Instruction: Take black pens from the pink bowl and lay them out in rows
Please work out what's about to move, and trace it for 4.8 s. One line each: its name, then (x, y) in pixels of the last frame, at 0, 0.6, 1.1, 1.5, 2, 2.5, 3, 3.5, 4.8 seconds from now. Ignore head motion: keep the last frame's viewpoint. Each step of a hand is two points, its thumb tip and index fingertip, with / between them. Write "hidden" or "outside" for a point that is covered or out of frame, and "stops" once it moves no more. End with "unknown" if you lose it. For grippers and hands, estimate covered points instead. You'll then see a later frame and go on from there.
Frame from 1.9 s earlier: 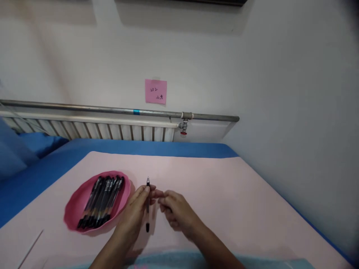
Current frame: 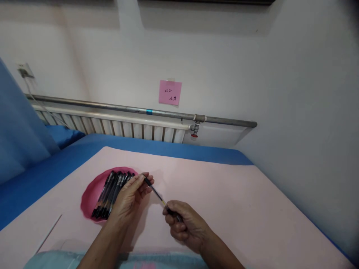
black pen with clear barrel: (160, 199) (160, 197) (160, 199) (159, 197) (155, 206) (155, 213) (140, 230) (137, 225) (139, 223)
thin black ink refill: hidden hidden hidden hidden (144, 189) (152, 201) (160, 212) (161, 215) (141, 220)
black and clear pen cap: (177, 217) (178, 216) (176, 218) (173, 219) (169, 220) (166, 220) (169, 213) (168, 213) hidden
left hand: (145, 176)/(147, 173) (145, 176)/(147, 173) (145, 176)/(147, 174) (130, 176)/(130, 173) (138, 174)/(135, 177) unknown
right hand: (166, 203)/(165, 211) (167, 199)/(165, 205) (165, 203)/(164, 210) (165, 207)/(168, 209) (162, 216)/(163, 217) (157, 219)/(159, 220) (160, 212)/(159, 216) (160, 213)/(159, 213) (149, 226)/(145, 221)

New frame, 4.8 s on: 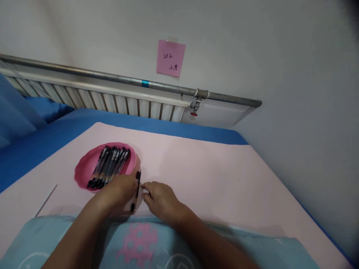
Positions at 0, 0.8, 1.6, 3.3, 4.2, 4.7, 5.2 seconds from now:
black and clear pen cap: hidden (154, 185) (156, 186) (140, 182) stops
small metal pen tip: hidden hidden (147, 200) (145, 199) (134, 212) (137, 198) (134, 198)
left hand: (137, 182)/(133, 190) (146, 182)/(146, 190) (133, 193)/(129, 200) (132, 190)/(134, 192) (133, 188)/(135, 187) unknown
right hand: (145, 194)/(142, 190) (150, 186)/(145, 187) (157, 191)/(154, 187) (148, 197)/(148, 198) (141, 214)/(131, 214) (142, 200)/(139, 199) (139, 197)/(141, 187)

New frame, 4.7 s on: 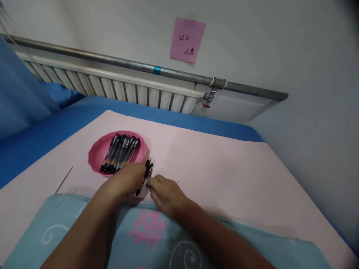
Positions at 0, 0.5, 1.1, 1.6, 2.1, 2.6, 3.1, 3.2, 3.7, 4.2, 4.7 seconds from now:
black pen with clear barrel: (109, 153) (109, 153) (109, 153) (111, 148) (117, 139) (164, 157) (154, 175) (157, 171) (160, 172) (157, 169) (158, 168)
black and clear pen cap: hidden hidden hidden hidden hidden hidden (117, 149) (130, 146) (132, 153) (133, 161) (134, 161)
right hand: (152, 188)/(149, 187) (149, 185)/(151, 176) (152, 184)/(152, 174) (162, 174)/(156, 172) (161, 171)/(157, 171) (160, 166)/(158, 167) (154, 179)/(149, 182) (157, 174)/(149, 179) (161, 175)/(155, 183) (164, 165)/(154, 174) (162, 169)/(156, 175)

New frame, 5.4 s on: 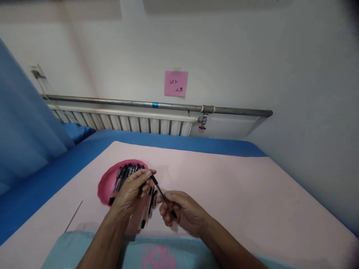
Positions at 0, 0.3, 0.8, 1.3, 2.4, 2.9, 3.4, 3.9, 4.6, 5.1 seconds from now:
black pen with clear barrel: (163, 197) (165, 198) (168, 199) (175, 189) (161, 209) (157, 210) (154, 212) (151, 213) stops
thin black ink refill: hidden hidden (140, 177) (165, 200) (150, 193) (150, 196) (150, 197) (153, 197) (158, 212) (155, 211)
black and clear pen cap: (140, 190) (139, 190) (125, 180) hidden hidden hidden hidden hidden hidden hidden
left hand: (151, 172)/(154, 170) (148, 169)/(151, 169) (128, 163)/(128, 164) (156, 172)/(157, 175) (147, 168)/(147, 170) (147, 168)/(147, 172) (148, 170)/(147, 172) (152, 171)/(152, 176) (148, 170)/(147, 174) (148, 170)/(149, 175)
right hand: (166, 192)/(159, 199) (163, 202)/(166, 199) (170, 199)/(170, 200) (169, 195)/(173, 195) (161, 206)/(161, 206) (161, 212)/(160, 211) (157, 213)/(156, 211) (160, 194)/(160, 202) (160, 212)/(159, 201) (160, 212)/(157, 207)

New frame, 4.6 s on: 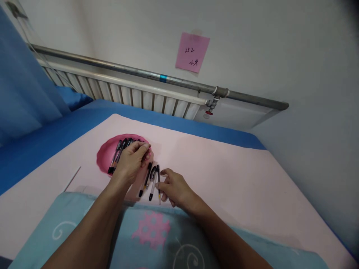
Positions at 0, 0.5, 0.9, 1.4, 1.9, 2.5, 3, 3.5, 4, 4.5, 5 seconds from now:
black and clear pen cap: hidden hidden hidden hidden hidden hidden (153, 168) (154, 171) (157, 173) (159, 174) (161, 177)
small metal pen tip: (150, 146) (151, 147) (152, 147) (153, 149) (169, 161) (167, 164) (157, 192) (157, 194) stops
left hand: (152, 144)/(149, 149) (152, 145)/(152, 150) (152, 146)/(153, 150) (155, 147)/(154, 151) (169, 161)/(169, 162) (169, 164)/(171, 165) (157, 160)/(161, 154) (160, 161)/(163, 156) (168, 161)/(169, 157) (159, 153)/(158, 149) (154, 150)/(155, 147)
right hand: (158, 185)/(158, 175) (159, 185)/(156, 181) (158, 186)/(154, 185) (158, 183)/(155, 183) (171, 163)/(172, 159) (169, 167)/(168, 166) (159, 193)/(156, 194) (164, 185)/(161, 185) (162, 176)/(162, 170) (160, 179)/(161, 180) (164, 194)/(162, 189)

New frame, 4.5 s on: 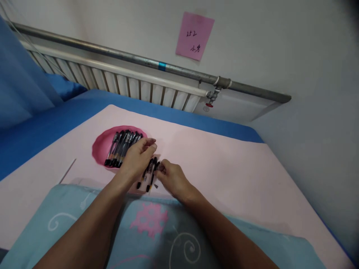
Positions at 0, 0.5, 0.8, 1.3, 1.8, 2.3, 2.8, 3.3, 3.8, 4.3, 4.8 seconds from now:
black pen with clear barrel: (112, 149) (112, 149) (112, 149) (113, 146) (114, 143) (111, 135) (166, 154) (157, 172) (163, 165) (164, 164) (165, 159)
black and clear pen cap: hidden hidden hidden hidden hidden hidden hidden (135, 134) (136, 140) (136, 146) (137, 153)
left hand: (157, 145)/(157, 141) (153, 142)/(153, 139) (152, 143)/(153, 139) (139, 135)/(138, 133) (119, 139)/(118, 140) (116, 138)/(117, 136) (167, 152)/(163, 148) (138, 129)/(139, 132) (152, 137)/(154, 138) (153, 138)/(155, 139) (151, 135)/(154, 136)
right hand: (158, 171)/(160, 172) (163, 186)/(160, 181) (158, 187)/(160, 183) (162, 178)/(160, 178) (167, 169)/(164, 170) (168, 170)/(164, 171) (162, 168)/(160, 167) (158, 180)/(159, 181) (164, 173)/(162, 176) (162, 174)/(165, 172) (166, 164)/(166, 167)

